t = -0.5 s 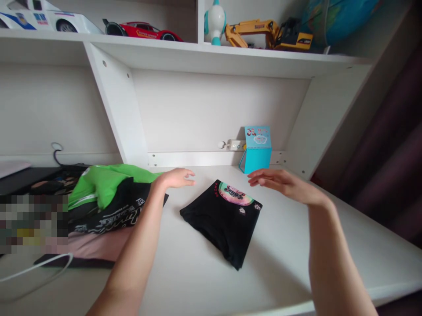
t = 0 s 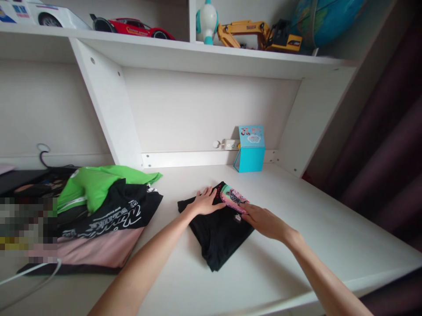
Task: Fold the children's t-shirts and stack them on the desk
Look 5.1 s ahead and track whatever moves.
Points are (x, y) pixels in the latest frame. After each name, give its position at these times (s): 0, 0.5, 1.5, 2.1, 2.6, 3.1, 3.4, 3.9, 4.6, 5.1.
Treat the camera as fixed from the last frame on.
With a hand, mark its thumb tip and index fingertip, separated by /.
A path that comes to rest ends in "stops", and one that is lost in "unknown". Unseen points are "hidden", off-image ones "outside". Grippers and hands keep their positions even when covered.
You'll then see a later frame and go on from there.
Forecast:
black t-shirt with colorful print: (220, 223) (220, 222) (224, 213) (231, 210) (270, 206) (306, 203) (308, 203) (319, 212) stops
black t-shirt with white lettering: (115, 213) (115, 213) (115, 213) (115, 213) (115, 213) (115, 213) (127, 212) (123, 187) (201, 162) (229, 139)
left hand: (226, 205)/(217, 189) (226, 212)/(216, 189) (204, 200)/(196, 189) (190, 193)/(189, 183) (191, 194)/(190, 183) (189, 191)/(191, 184) (135, 185)/(133, 180) (129, 137)/(135, 136) (192, 182)/(192, 174) (216, 141)/(218, 140)

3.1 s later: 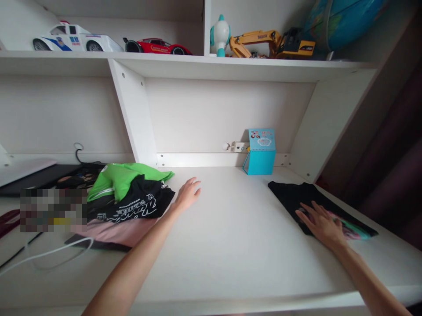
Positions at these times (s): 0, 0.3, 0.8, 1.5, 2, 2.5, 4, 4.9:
black t-shirt with white lettering: (137, 201) (146, 203) (148, 179) (211, 161) (236, 142) (267, 191) (227, 176) (268, 197)
left hand: (199, 188)/(201, 182) (153, 180)/(151, 175) (154, 138)/(157, 138) (202, 179)/(202, 172) (225, 143)/(228, 142) (210, 158)/(214, 155) (194, 137)/(191, 133) (173, 103)/(172, 103)
right hand: (301, 213)/(304, 206) (309, 213)/(310, 211) (289, 206)/(285, 203) (229, 134)/(222, 133) (245, 95)/(246, 106) (288, 101)/(285, 112) (272, 172)/(272, 173) (379, 66)/(375, 73)

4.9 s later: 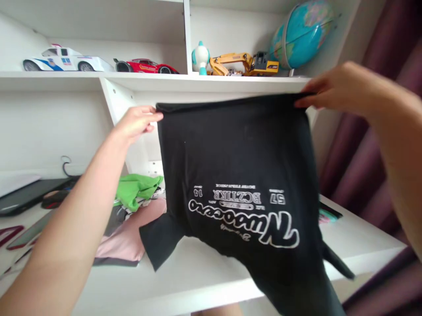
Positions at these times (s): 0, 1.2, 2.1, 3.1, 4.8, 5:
black t-shirt with white lettering: (241, 189) (222, 225) (221, 227) (230, 223) (233, 218) (238, 223)
left hand: (162, 118)/(162, 118) (204, 200)/(200, 191) unknown
right hand: (311, 88)/(312, 92) (246, 198)/(242, 199) (217, 184)/(221, 179) (207, 248)/(207, 225) (211, 253)/(203, 253) (224, 254)/(216, 250)

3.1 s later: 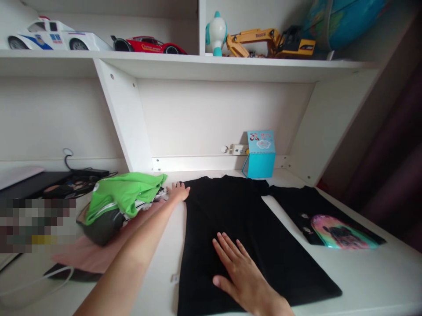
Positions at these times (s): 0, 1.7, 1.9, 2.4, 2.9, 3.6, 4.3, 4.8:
black t-shirt with white lettering: (241, 237) (249, 240) (252, 241) (252, 238) (249, 239) (249, 237) (250, 238) (242, 243)
right hand: (215, 276)/(214, 241) (222, 288)/(212, 286) (238, 287)/(227, 279) (242, 292)/(231, 280) (247, 286)/(236, 275) (260, 194)/(260, 196) (243, 179)/(238, 178) (265, 234)/(265, 226)

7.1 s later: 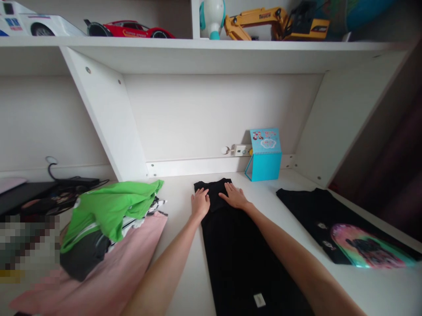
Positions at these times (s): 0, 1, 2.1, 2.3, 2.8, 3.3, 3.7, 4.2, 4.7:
black t-shirt with white lettering: (241, 246) (244, 289) (237, 274) (234, 264) (233, 263) (281, 274) (253, 279) (258, 281) (255, 258)
left hand: (207, 196)/(209, 189) (223, 201)/(219, 191) (205, 216)/(200, 219) (202, 213)/(198, 216) (208, 215)/(207, 210) (203, 216)/(210, 214) (263, 311)/(269, 287) (226, 232)/(220, 215) (228, 232)/(217, 212)
right hand: (220, 194)/(225, 184) outside (244, 213)/(248, 218) (245, 212)/(245, 212) (245, 214)/(247, 212) (285, 276)/(276, 267) (274, 236)/(265, 232) (257, 287)/(248, 256) (257, 224)/(259, 211)

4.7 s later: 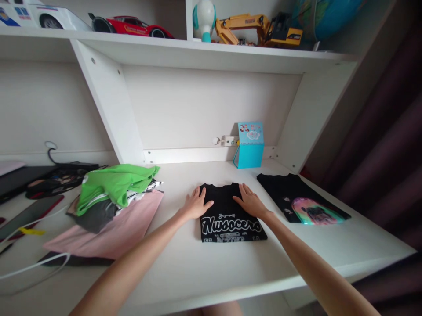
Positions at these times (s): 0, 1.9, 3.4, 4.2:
black t-shirt with white lettering: (228, 213) (296, 196) (301, 200) (301, 200)
green Cheers t-shirt: (115, 183) (115, 183) (222, 196) (233, 146)
right hand: (236, 199)/(239, 191) (299, 190)/(301, 181) (240, 212)/(239, 190) (357, 121)/(339, 103)

